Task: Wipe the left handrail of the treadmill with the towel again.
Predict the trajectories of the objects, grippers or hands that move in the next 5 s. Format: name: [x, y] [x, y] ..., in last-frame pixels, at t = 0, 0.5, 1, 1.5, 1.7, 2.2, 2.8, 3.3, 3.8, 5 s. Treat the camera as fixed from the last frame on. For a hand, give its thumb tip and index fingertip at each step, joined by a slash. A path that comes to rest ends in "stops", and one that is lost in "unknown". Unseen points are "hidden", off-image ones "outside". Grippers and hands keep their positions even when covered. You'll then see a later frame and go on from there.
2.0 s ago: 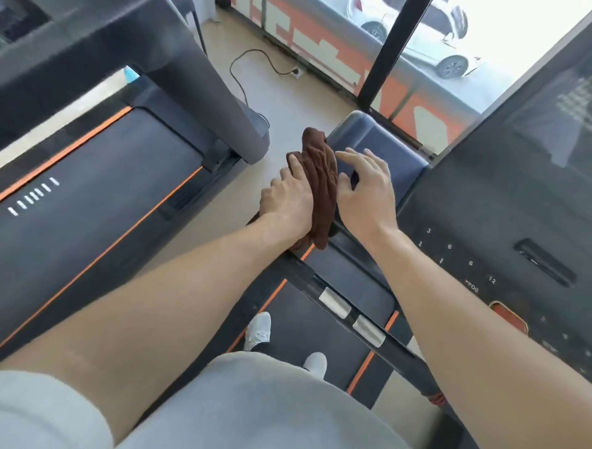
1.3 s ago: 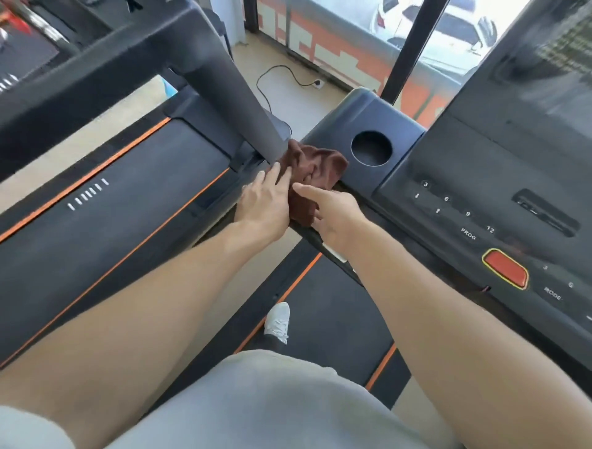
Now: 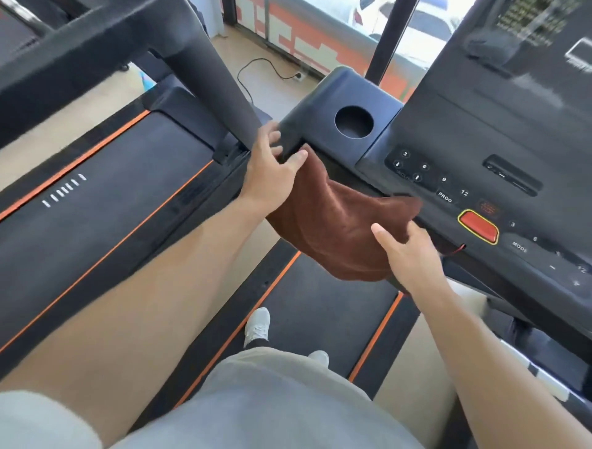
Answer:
brown towel: [339, 225] [304, 225] [297, 229] [332, 246] [306, 230] [284, 200] [296, 229] [317, 240] [375, 282] [323, 242]
left hand: [301, 151]/[283, 129] [270, 154]/[256, 141] [269, 157]/[254, 144] [268, 158]/[253, 144] [268, 158]/[253, 144] [265, 154]/[251, 139] [264, 155]/[255, 143] [264, 177]/[273, 154] [343, 272]/[348, 228] [270, 206]/[278, 177]
right hand: [376, 223]/[384, 223] [273, 203]/[294, 187] [271, 198]/[287, 181] [300, 223]/[318, 217] [282, 205]/[295, 189] [271, 203]/[283, 173] [270, 205]/[293, 196] [297, 221]/[306, 201] [353, 265]/[353, 239] [284, 200]/[295, 189]

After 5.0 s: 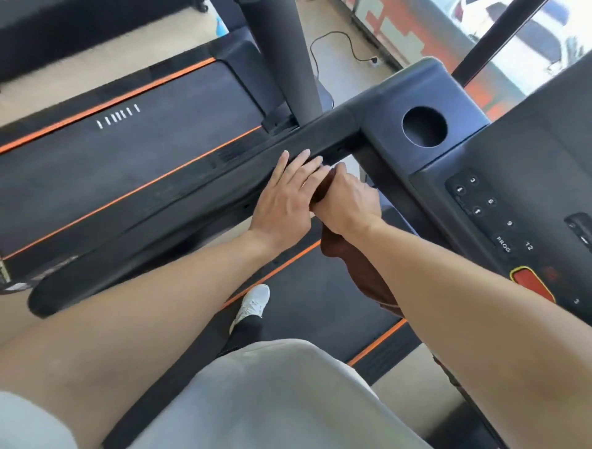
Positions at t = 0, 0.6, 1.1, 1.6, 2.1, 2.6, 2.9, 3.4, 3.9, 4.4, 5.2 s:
brown towel: [346, 248] [339, 234] [356, 250] [304, 130] [319, 173] [259, 176] [349, 218] [374, 241] [338, 207] [337, 212] [387, 298]
left hand: [302, 194]/[320, 165] [307, 175]/[293, 125] [346, 135]/[327, 98] [245, 67]/[238, 71] [247, 67]/[254, 84] [308, 53]/[314, 84] [381, 175]/[370, 186] [369, 189]/[390, 165] [304, 205]/[310, 192] [316, 245]/[312, 227] [379, 333]/[381, 323]
right hand: [319, 190]/[334, 183] [307, 193]/[317, 184] [342, 240]/[371, 239] [291, 128]/[286, 128] [314, 113]/[327, 117] [269, 148]/[251, 159] [400, 185]/[387, 182] [417, 229]/[412, 217] [328, 216]/[354, 202] [337, 233]/[348, 219] [394, 312]/[417, 294]

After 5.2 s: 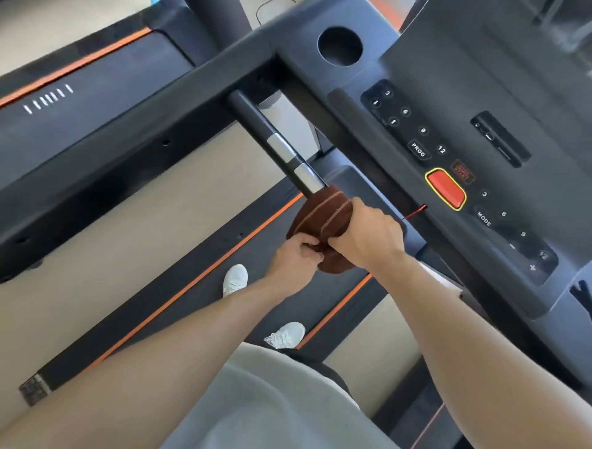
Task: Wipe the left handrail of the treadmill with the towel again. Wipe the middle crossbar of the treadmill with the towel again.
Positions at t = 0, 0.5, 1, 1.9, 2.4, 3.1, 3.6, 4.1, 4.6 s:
brown towel: [323, 222] [280, 163] [242, 133] [328, 222] [338, 197] [456, 332] [409, 335] [375, 269] [432, 323]
left hand: [318, 256]/[320, 247] [262, 185]/[267, 174] [223, 168]/[224, 156] [344, 172]/[319, 162] [331, 185]/[329, 182] [433, 282]/[454, 276] [398, 255]/[392, 243] [374, 235]/[376, 227] [399, 260]/[379, 247]
right hand: [329, 233]/[350, 214] [274, 168]/[294, 157] [242, 129]/[257, 112] [361, 212]/[368, 223] [350, 215]/[355, 189] [480, 358]/[509, 339] [400, 317]/[427, 287] [371, 284]/[393, 247] [416, 334]/[442, 308]

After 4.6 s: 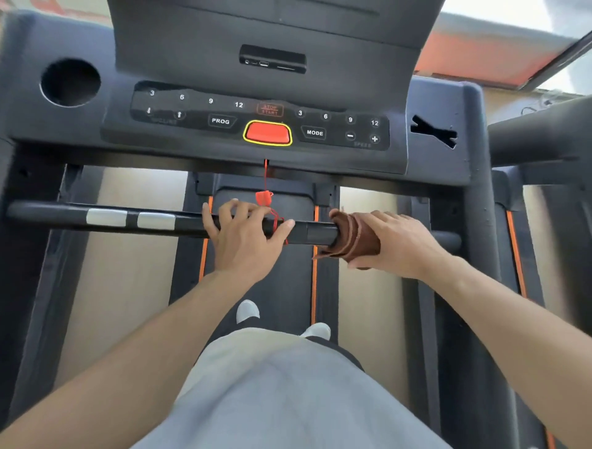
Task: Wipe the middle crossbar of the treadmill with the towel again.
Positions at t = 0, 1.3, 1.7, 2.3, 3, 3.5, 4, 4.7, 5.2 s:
brown towel: [352, 237] [399, 244] [303, 233] [395, 239] [480, 256] [499, 350] outside outside [475, 352]
left hand: [286, 218]/[270, 217] [319, 272]/[306, 218] [292, 263]/[277, 218] [394, 211]/[387, 182] [447, 265]/[477, 262] [476, 347]/[509, 333] outside/[538, 448] [483, 402]/[452, 366] [461, 339]/[441, 327]
right hand: [346, 256]/[350, 219] [406, 249]/[411, 229] [317, 251]/[316, 219] [419, 255]/[414, 224] [470, 289]/[498, 269] [507, 358]/[499, 339] outside outside/[526, 434] [485, 357]/[516, 326]

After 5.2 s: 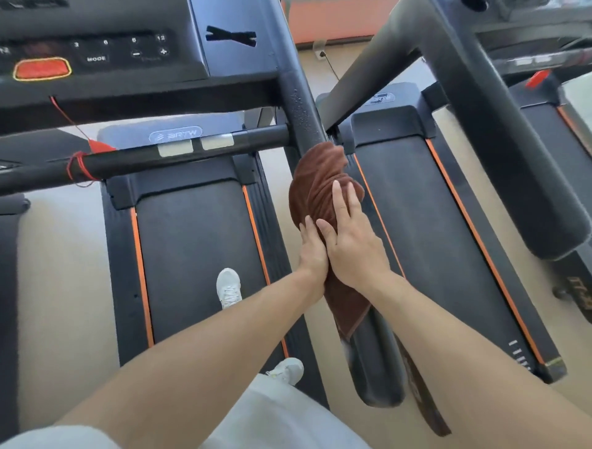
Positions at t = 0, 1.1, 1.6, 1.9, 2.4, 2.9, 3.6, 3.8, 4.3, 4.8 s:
brown towel: [327, 222] [261, 50] [232, 53] [244, 53] [246, 46] [255, 47] [257, 38] [257, 34] [258, 33] [264, 63]
left hand: [307, 213]/[315, 222] [220, 19]/outside outside outside outside outside outside outside outside outside
right hand: [322, 217]/[340, 179] [264, 8]/outside [208, 32]/[211, 15] [225, 57]/[234, 39] outside [239, 69]/[241, 47] [261, 17]/[290, 4] [262, 3]/outside outside [274, 58]/[299, 40]

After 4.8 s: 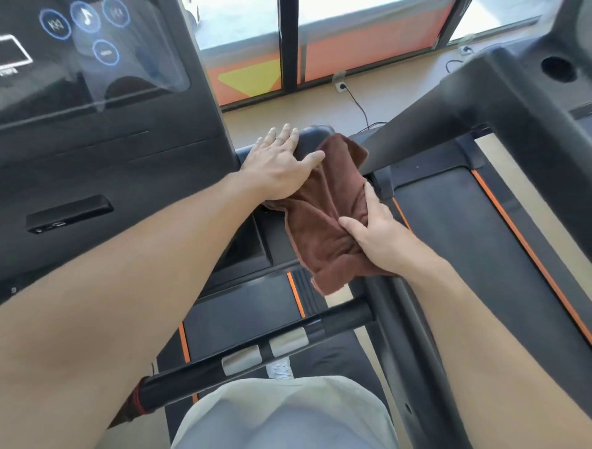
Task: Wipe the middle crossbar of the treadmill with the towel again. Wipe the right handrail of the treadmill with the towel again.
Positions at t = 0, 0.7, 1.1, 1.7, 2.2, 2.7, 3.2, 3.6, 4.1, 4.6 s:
brown towel: [328, 215] [325, 191] [334, 238] [332, 226] [392, 312] outside outside [395, 345] [365, 285] [368, 342]
left hand: [319, 149]/[294, 127] [323, 149]/[294, 128] [326, 165]/[299, 146] [363, 250]/[346, 259] [371, 361]/[378, 361] outside outside/[421, 396] [364, 349]/[376, 334] [362, 331]/[364, 303] [332, 396]/[327, 382]
right hand: [343, 216]/[366, 180] [320, 149]/[344, 145] [339, 270]/[380, 214] [343, 252]/[370, 197] [389, 342]/[383, 317] outside/[489, 429] outside/[480, 401] [394, 346]/[398, 299] [357, 302]/[339, 274] [345, 322]/[329, 301]

